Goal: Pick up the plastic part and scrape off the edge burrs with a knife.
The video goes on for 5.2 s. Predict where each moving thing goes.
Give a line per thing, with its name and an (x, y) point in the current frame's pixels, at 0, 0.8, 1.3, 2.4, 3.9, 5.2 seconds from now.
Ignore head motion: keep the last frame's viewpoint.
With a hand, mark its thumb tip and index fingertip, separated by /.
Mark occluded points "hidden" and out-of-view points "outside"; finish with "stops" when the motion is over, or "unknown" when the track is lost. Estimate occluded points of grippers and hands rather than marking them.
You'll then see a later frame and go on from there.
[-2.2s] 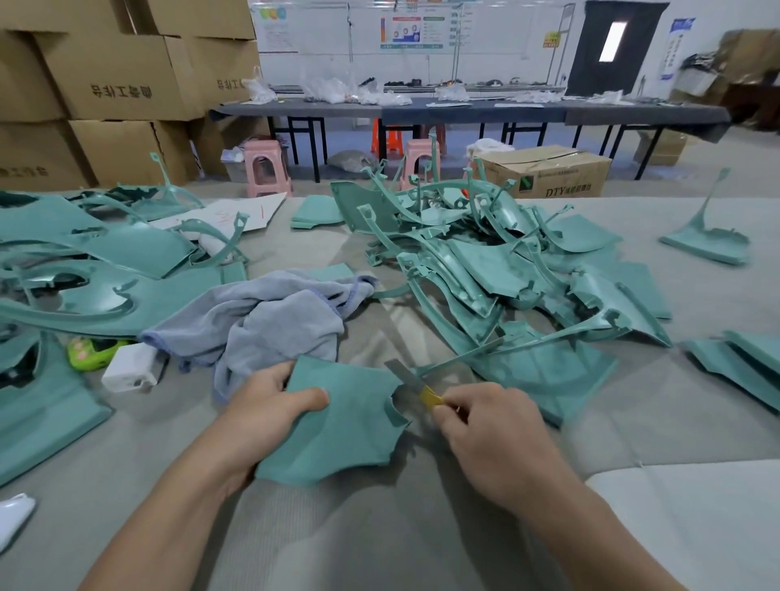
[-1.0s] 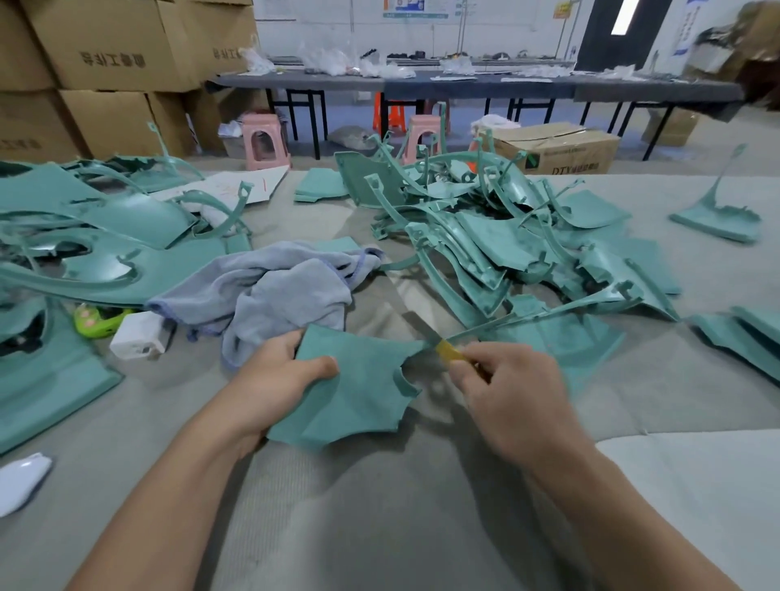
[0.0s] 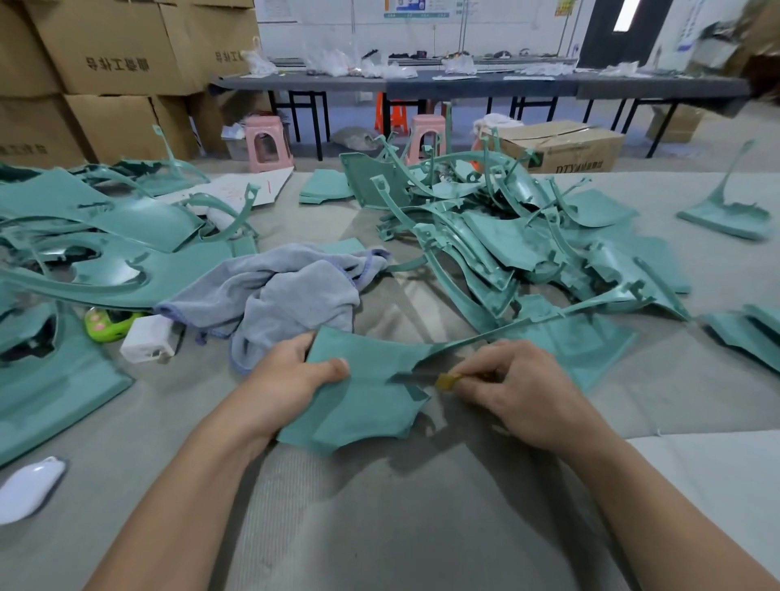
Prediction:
teal plastic part with a long thin arm: (360, 388) (360, 388) (362, 389) (369, 392) (374, 384) (354, 320)
knife with a yellow handle: (445, 381) (438, 379) (466, 358) (450, 384) (469, 391) (473, 328)
left hand: (346, 364)/(349, 352) (348, 365)/(353, 352) (349, 364)/(353, 355) (345, 352)/(354, 361) (349, 348)/(361, 356) (314, 314)/(325, 302)
right hand: (451, 383)/(440, 384) (445, 380)/(434, 384) (479, 363)/(490, 391) (458, 387)/(456, 397) (474, 400)/(475, 409) (461, 344)/(456, 356)

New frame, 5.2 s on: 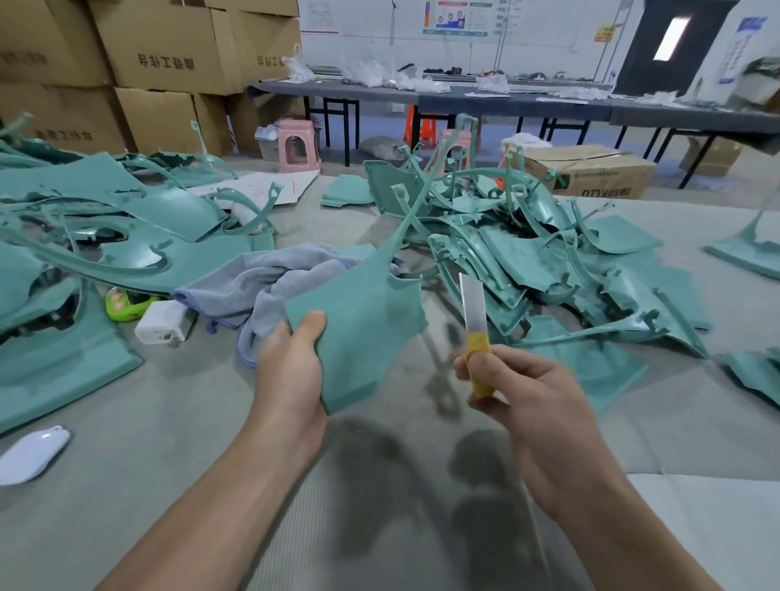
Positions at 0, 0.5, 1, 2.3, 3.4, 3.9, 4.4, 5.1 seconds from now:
teal plastic part with a long thin arm: (360, 323) (445, 356) (371, 329) (404, 372) (386, 335) (394, 332) (410, 343) (435, 349)
knife with a yellow handle: (478, 341) (508, 325) (435, 370) (449, 354) (436, 344) (459, 362) (478, 344) (513, 339)
left hand: (321, 313)/(333, 302) (377, 386)/(423, 315) (371, 341)/(349, 379) (415, 387)/(432, 383) (374, 318)/(374, 329) (375, 327)/(370, 334) (391, 338)/(388, 342) (351, 371)/(416, 331)
right hand: (463, 356)/(458, 368) (496, 335)/(479, 337) (443, 381)/(441, 407) (444, 369)/(431, 381) (436, 355)/(421, 373) (461, 365)/(450, 394) (476, 355)/(455, 373) (501, 357)/(488, 359)

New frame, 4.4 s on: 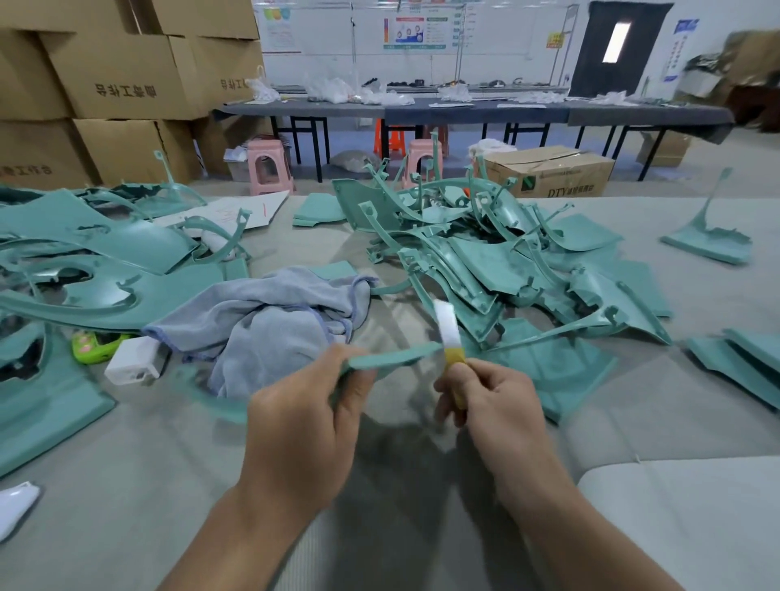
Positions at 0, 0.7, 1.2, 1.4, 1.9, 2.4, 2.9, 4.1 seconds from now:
teal plastic part with a long thin arm: (384, 362) (411, 364) (376, 335) (380, 355) (405, 379) (407, 376) (419, 368) (392, 353)
knife with a yellow handle: (453, 355) (485, 346) (454, 353) (449, 357) (444, 357) (447, 354) (481, 335) (521, 330)
left hand: (364, 359)/(363, 362) (331, 393)/(390, 348) (375, 372)/(383, 354) (376, 384)/(384, 369) (404, 407)/(415, 400) (388, 400)/(393, 374) (388, 406)/(406, 369) (365, 388)/(354, 400)
right hand: (453, 365)/(433, 385) (475, 365)/(464, 368) (434, 373)/(422, 372) (442, 365)/(444, 396) (439, 361)/(459, 395) (440, 365)/(463, 400) (479, 338)/(498, 383) (509, 329)/(505, 376)

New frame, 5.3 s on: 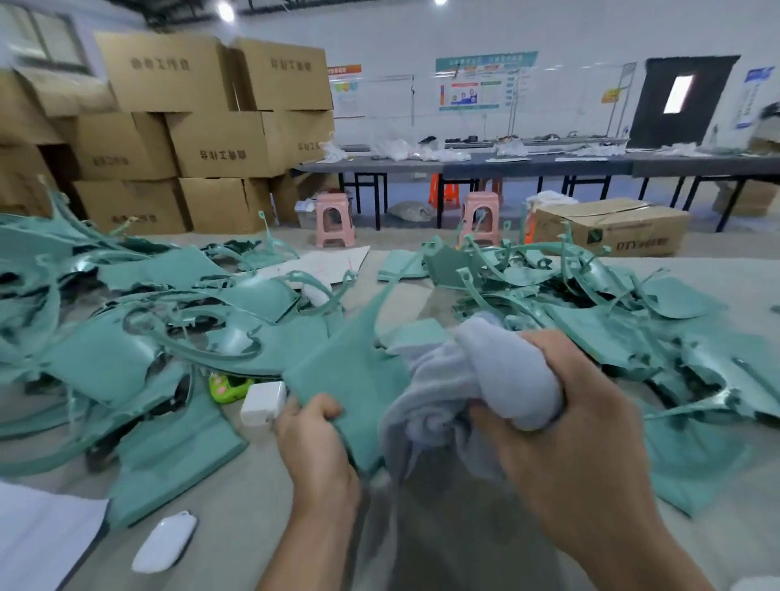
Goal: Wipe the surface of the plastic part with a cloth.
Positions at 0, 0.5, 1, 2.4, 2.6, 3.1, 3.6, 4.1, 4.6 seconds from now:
teal plastic part with a long thin arm: (351, 384) (393, 392) (400, 416) hidden (450, 396) (457, 401) (466, 394) (486, 408) (470, 430)
grey-blue cloth: (469, 390) (419, 419) (422, 408) (409, 420) (412, 427) (428, 422) (430, 424) (469, 415) (476, 415)
left hand: (341, 408)/(338, 381) (393, 396)/(423, 394) (409, 428)/(415, 436) unknown
right hand: (472, 398)/(495, 358) (423, 412)/(417, 370) (443, 360)/(440, 356) (477, 390)/(485, 371) (475, 415)/(472, 387) (475, 440)/(481, 411) (475, 441)/(474, 434) (535, 431)/(516, 414) (537, 429)/(537, 398)

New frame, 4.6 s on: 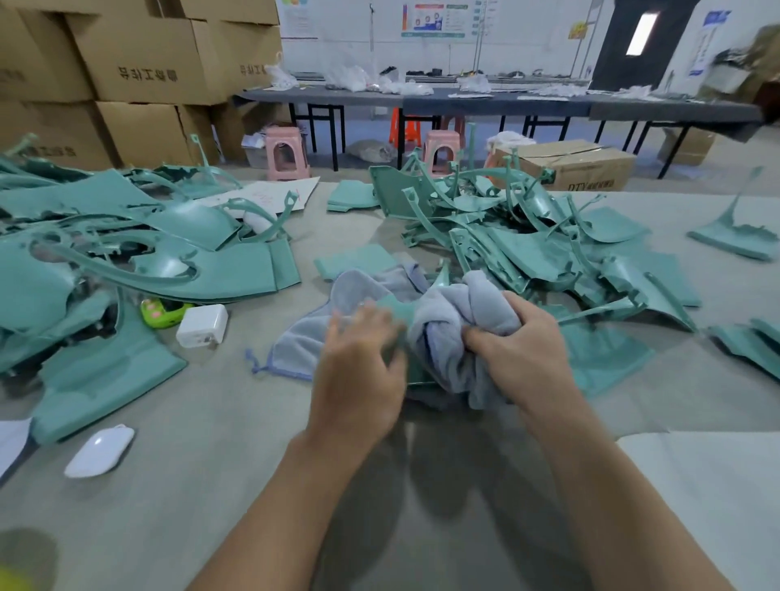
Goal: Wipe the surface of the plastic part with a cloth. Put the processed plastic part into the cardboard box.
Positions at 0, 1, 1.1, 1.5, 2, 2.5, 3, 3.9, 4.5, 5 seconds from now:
teal plastic part with a long thin arm: (406, 335) (379, 352) (386, 352) (378, 303) (465, 347) (408, 299) (477, 372) outside hidden hidden
grey-blue cloth: (420, 335) (405, 309) (407, 306) (467, 350) (388, 325) stops
left hand: (400, 349)/(403, 323) (364, 317)/(366, 342) (363, 319)/(357, 353) (321, 289)/(333, 325) (426, 341)/(434, 307) (380, 316)/(397, 305) (436, 353)/(434, 320) outside unknown
right hand: (466, 331)/(468, 302) (418, 311)/(422, 281) (416, 314)/(422, 283) (501, 326)/(500, 316) (484, 345)/(473, 326) (492, 346)/(486, 339) (490, 372)/(492, 345) outside unknown

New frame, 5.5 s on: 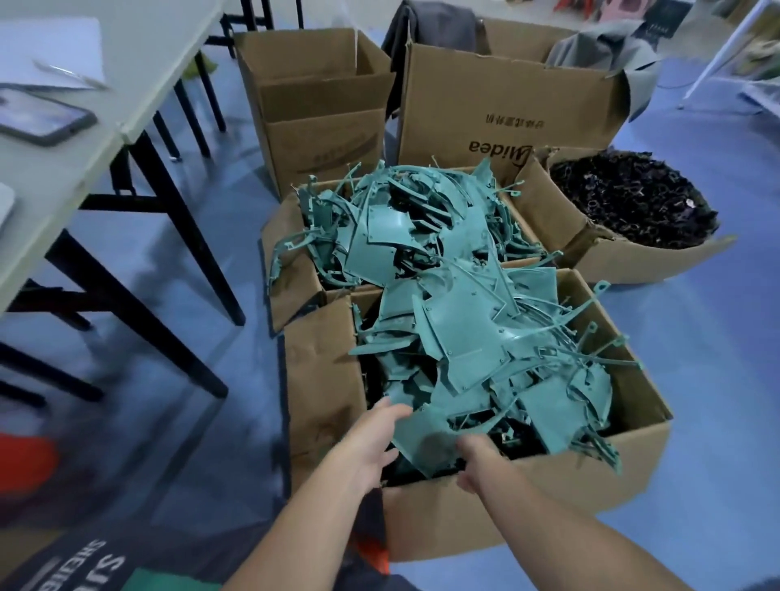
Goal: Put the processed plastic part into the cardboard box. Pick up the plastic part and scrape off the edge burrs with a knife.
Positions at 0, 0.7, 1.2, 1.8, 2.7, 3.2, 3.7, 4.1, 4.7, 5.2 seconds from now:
left hand: (411, 409)/(393, 396) (61, 385)/(47, 358) unknown
right hand: (455, 444)/(451, 445) (59, 394)/outside unknown

